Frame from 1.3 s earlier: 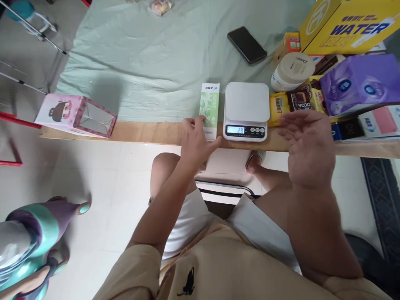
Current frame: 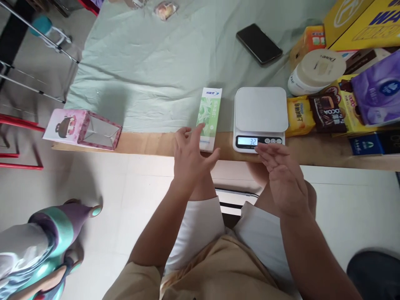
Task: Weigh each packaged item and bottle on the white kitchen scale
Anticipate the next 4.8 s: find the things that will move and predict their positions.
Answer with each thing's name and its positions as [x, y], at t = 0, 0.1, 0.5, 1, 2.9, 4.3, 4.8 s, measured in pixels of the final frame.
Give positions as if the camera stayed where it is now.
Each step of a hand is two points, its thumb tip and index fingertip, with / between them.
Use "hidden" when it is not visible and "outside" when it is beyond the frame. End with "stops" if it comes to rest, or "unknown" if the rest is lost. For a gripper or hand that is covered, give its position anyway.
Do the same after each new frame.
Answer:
green toothpaste box: [209, 118] [209, 118] [198, 120] [197, 116] stops
pink toothpaste box: outside outside outside outside outside outside [273, 109]
left hand: [213, 149]/[203, 126] [211, 149]/[206, 128] [206, 148]/[198, 131] [316, 165]/[342, 150] [256, 168]/[245, 128] [254, 162]/[246, 129] [249, 129]/[237, 99]
right hand: [274, 161]/[264, 147] [267, 158]/[258, 144] [253, 154]/[242, 139] outside [254, 196]/[248, 192] [206, 219]/[209, 212] [305, 125]/[315, 107]

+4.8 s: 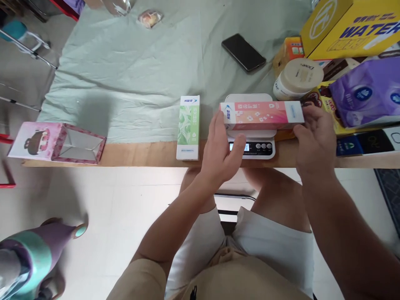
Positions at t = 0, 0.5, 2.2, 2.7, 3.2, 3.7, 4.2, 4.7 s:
pink toothpaste box: [262, 114] [200, 113] [184, 118] [181, 118] stops
silver and black R&O toothpaste box: [381, 141] [381, 141] [381, 141] [381, 141] [381, 141] outside outside [323, 137]
left hand: [241, 137]/[226, 108] [226, 226]/[188, 160] [184, 155]/[181, 155] unknown
right hand: [293, 130]/[302, 113] [217, 79]/[211, 74] [184, 93]/[182, 90] [319, 135]/[301, 129] outside outside outside [359, 121]/outside

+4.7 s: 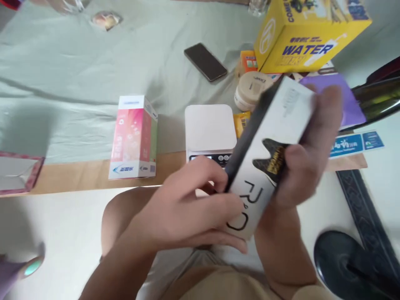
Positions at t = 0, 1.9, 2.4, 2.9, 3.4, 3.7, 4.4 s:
silver and black R&O toothpaste box: [267, 158] [135, 132] [121, 129] stops
blue Yunnan Baiyao toothpaste box: [355, 143] [355, 143] [355, 143] [355, 143] [342, 153] outside [215, 118]
right hand: [289, 148]/[330, 76] [109, 114]/[114, 84] [310, 206]/[297, 180] [395, 165]/outside [396, 164]/outside outside [263, 142]/[257, 123]

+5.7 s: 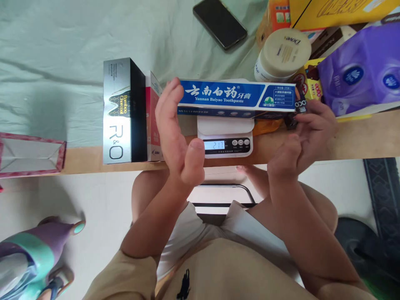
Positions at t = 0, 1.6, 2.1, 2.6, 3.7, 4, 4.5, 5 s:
pink toothpaste box: [151, 117] [151, 117] [151, 117] [151, 117] [159, 161] [164, 160] [160, 161] [159, 160]
silver and black R&O toothpaste box: [122, 111] [122, 111] [122, 111] [122, 111] [123, 117] [130, 113] [122, 116] [117, 116]
blue Yunnan Baiyao toothpaste box: [236, 97] [264, 81] [181, 129] outside [118, 123] [121, 121] [125, 118] [126, 119]
right hand: [285, 142]/[291, 119] [311, 150]/[319, 132] unknown

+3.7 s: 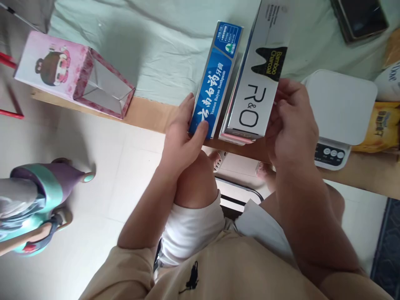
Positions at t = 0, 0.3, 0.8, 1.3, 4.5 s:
pink toothpaste box: [234, 138] [234, 139] [235, 139] [263, 82] [263, 82]
blue Yunnan Baiyao toothpaste box: [216, 81] [217, 80] [224, 78] [222, 80] hidden
left hand: [209, 129]/[199, 97] [218, 146]/[208, 99] [225, 149]/[217, 107] [224, 146]/[214, 104] outside
right hand: [269, 106]/[270, 85] [258, 108]/[262, 88] [259, 106]/[260, 89] unknown

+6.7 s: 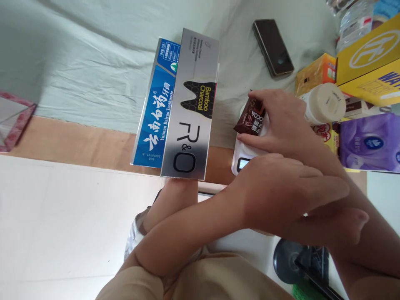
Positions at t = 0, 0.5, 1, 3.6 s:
brown cocoa snack packet: [251, 117] [224, 123] [221, 127] [221, 127]
right hand: [236, 135]/[247, 95] [218, 128]/[210, 89] unknown

